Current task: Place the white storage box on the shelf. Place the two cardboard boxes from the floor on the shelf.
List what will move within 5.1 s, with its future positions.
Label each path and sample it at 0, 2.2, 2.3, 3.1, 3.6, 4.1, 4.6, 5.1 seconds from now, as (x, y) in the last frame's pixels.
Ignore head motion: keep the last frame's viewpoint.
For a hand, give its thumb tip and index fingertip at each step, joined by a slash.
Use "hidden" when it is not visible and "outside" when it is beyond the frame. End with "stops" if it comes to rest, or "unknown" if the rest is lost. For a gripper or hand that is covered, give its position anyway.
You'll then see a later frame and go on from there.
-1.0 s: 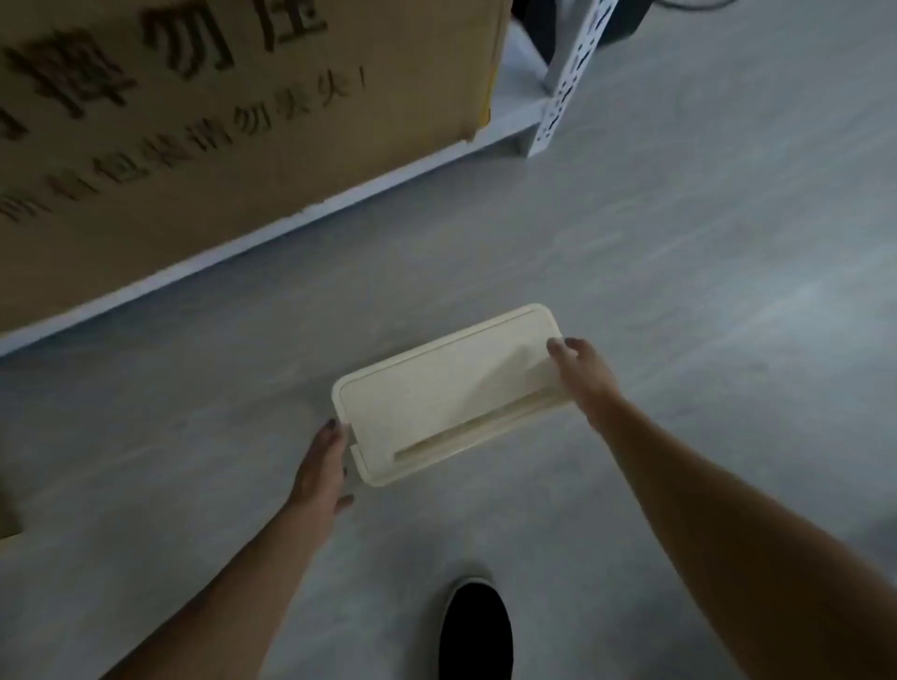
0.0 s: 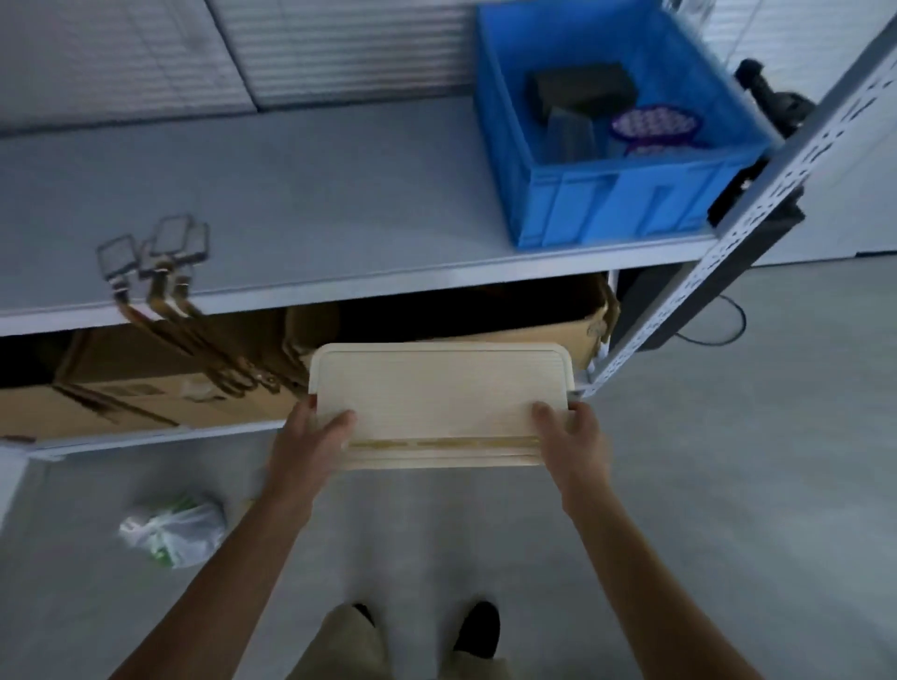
white lidded storage box: (442, 404) (401, 99) (398, 91) hidden hidden hidden hidden (400, 94)
small labeled cardboard box: hidden hidden hidden (163, 526) (251, 526) (226, 551) (82, 552) outside
small cardboard box with torn label: hidden hidden hidden (188, 465) (275, 467) (262, 470) (61, 495) outside
left hand: (351, 409)/(336, 390) (319, 89)/(317, 107) (314, 108)/(311, 122) (180, 589)/(185, 593) (262, 530)/(231, 527) (229, 544)/(220, 555) (68, 541)/(71, 555) outside
right hand: (539, 402)/(553, 405) (430, 82)/(445, 104) (421, 109)/(429, 125) (248, 487)/(255, 484) (268, 478)/(305, 450) (256, 480)/(293, 449) (79, 501)/(107, 491) outside/(17, 413)

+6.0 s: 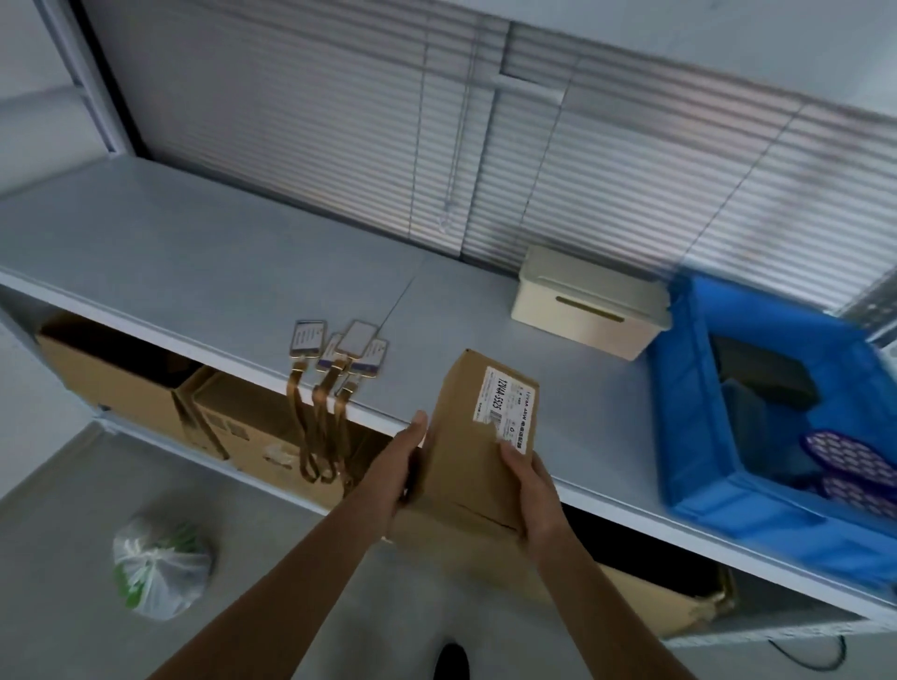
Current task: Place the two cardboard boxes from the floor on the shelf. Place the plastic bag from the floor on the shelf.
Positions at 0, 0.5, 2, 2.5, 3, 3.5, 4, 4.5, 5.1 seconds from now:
small labeled cardboard box: (421, 470) (538, 441) (558, 367) stops
small cardboard box with torn label: (476, 437) (540, 392) (578, 341) stops
white and green plastic bag: (161, 566) (161, 566) (161, 566) (161, 566) (158, 565) (146, 566) (74, 491) (227, 396) (445, 322)
left hand: (427, 409)/(442, 432) (518, 378)/(495, 372) (408, 409)/(414, 403) outside (107, 627)/(107, 627) (78, 584)/(73, 599) outside/(4, 509) (109, 406)/(152, 399) (407, 319)/(417, 323)
right hand: (498, 441)/(499, 438) (611, 394)/(622, 412) (510, 426)/(511, 418) (141, 562)/(155, 560) (124, 573)/(151, 528) (112, 539)/(118, 534) outside (160, 326)/(174, 304) (443, 252)/(455, 247)

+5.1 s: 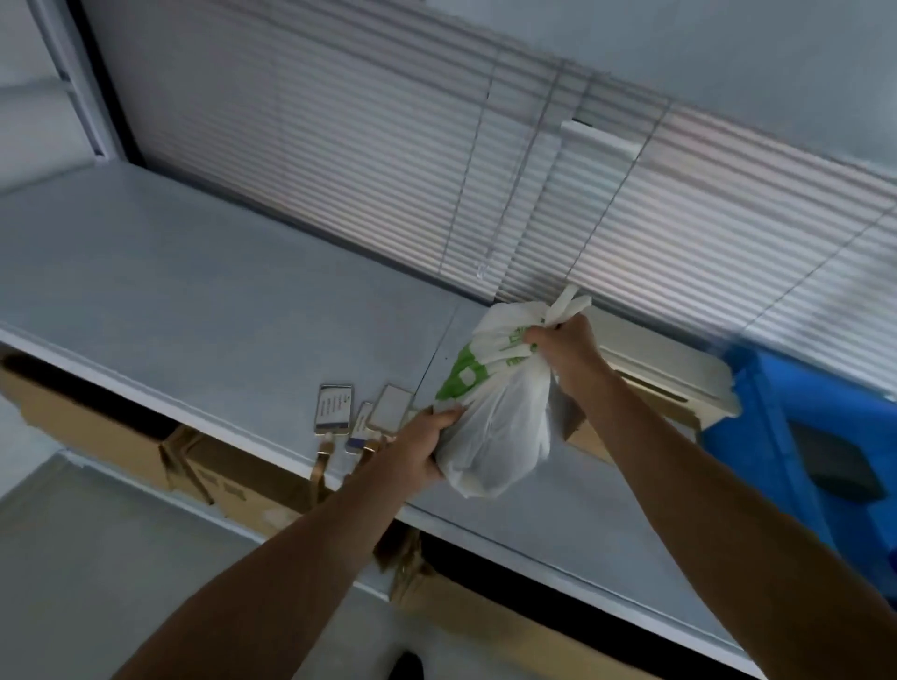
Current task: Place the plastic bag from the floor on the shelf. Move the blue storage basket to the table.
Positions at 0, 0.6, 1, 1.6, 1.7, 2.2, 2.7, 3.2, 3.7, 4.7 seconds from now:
white and green plastic bag: (496, 400) (507, 359) (504, 351) (504, 361) (504, 361) (504, 361) (504, 361) (504, 361) hidden hidden
blue storage basket: (813, 463) (813, 463) (813, 463) (813, 463) (813, 463) (813, 463) outside outside outside hidden
left hand: (467, 412)/(474, 411) (493, 379)/(473, 357) (475, 380)/(473, 370) (498, 420)/(502, 409) (542, 451)/(542, 440) (864, 557)/(814, 544) (850, 590)/(836, 555) (882, 581)/(804, 554) outside unknown
right hand: (517, 337)/(527, 329) (531, 325)/(538, 322) (499, 402)/(517, 344) (564, 439)/(563, 419) (608, 492)/(603, 473) outside outside outside outside unknown

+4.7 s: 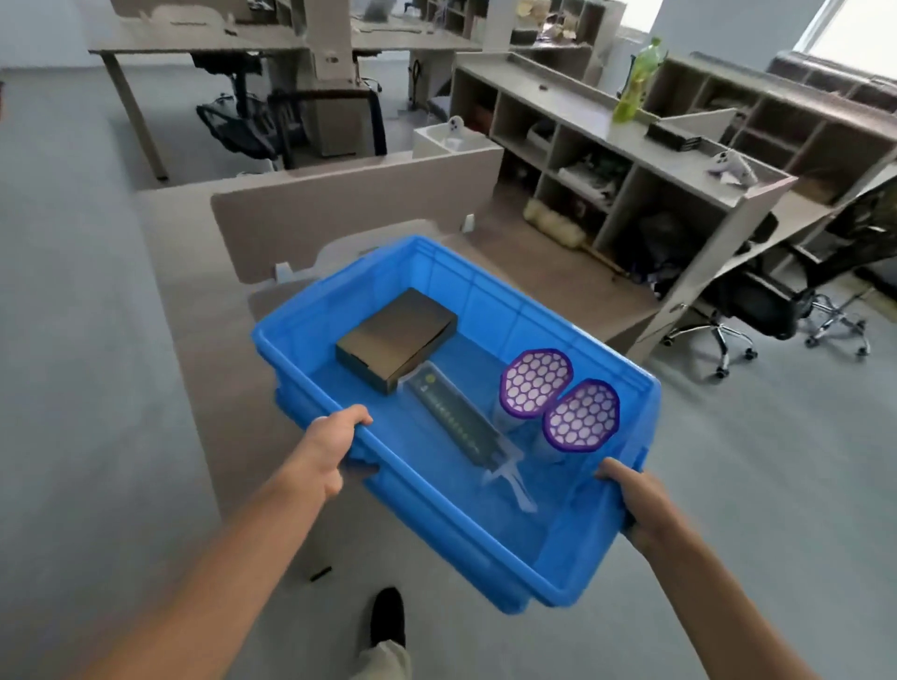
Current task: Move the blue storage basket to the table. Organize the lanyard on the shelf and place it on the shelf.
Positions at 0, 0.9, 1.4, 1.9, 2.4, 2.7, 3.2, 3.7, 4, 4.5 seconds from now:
blue storage basket: (460, 418) (524, 290) (492, 284) (495, 275) (490, 272) (482, 268) (480, 270) (492, 263) (492, 263) hidden
left hand: (374, 419)/(367, 424) (499, 275)/(487, 282) (512, 282)/(498, 291) (468, 271)/(432, 273) (484, 279)/(464, 276) (483, 274)/(464, 273) (483, 267)/(463, 270) (517, 346)/(507, 350) (564, 477)/(555, 485) outside
right hand: (589, 476)/(584, 460) (619, 273)/(618, 275) (590, 241)/(584, 244) (599, 248)/(601, 240) (592, 233)/(590, 226) (584, 227)/(582, 219) (585, 228)/(584, 225) (590, 288)/(588, 293) (548, 364)/(551, 369) (456, 504)/(467, 502)

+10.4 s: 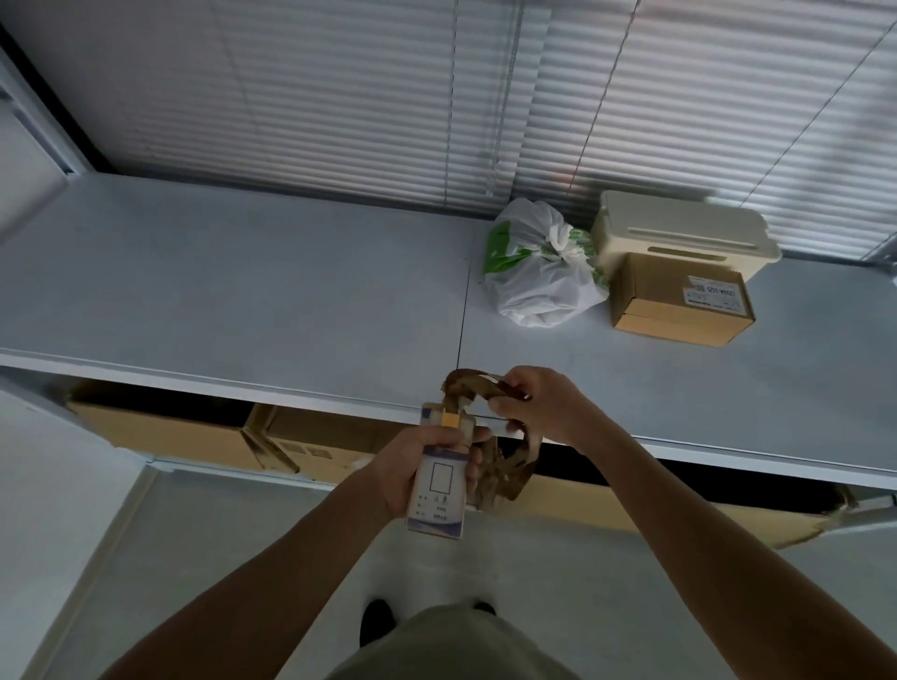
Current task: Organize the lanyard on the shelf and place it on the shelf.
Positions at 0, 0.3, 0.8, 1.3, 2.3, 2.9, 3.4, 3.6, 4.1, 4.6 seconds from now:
bunch of brown lanyards with badges: (460, 449) (466, 446) (476, 421) (473, 419) (509, 380) (508, 356) (459, 282) (435, 258) (431, 288) (431, 290)
left hand: (467, 436)/(492, 444) (479, 409)/(487, 421) (494, 426)/(504, 420) (481, 424)/(491, 439) (507, 388)/(511, 390) (501, 348)/(512, 356) (422, 279)/(430, 270) (400, 237)/(403, 228) (425, 260)/(423, 255) (427, 243)/(416, 243)
right hand: (487, 405)/(494, 401) (467, 537)/(467, 401) (459, 473)/(480, 373) (485, 375)/(488, 393) (516, 357)/(492, 322) (519, 343)/(501, 315) (480, 343)/(470, 324) (452, 341)/(449, 330) (416, 341)/(426, 335) (418, 350)/(433, 324)

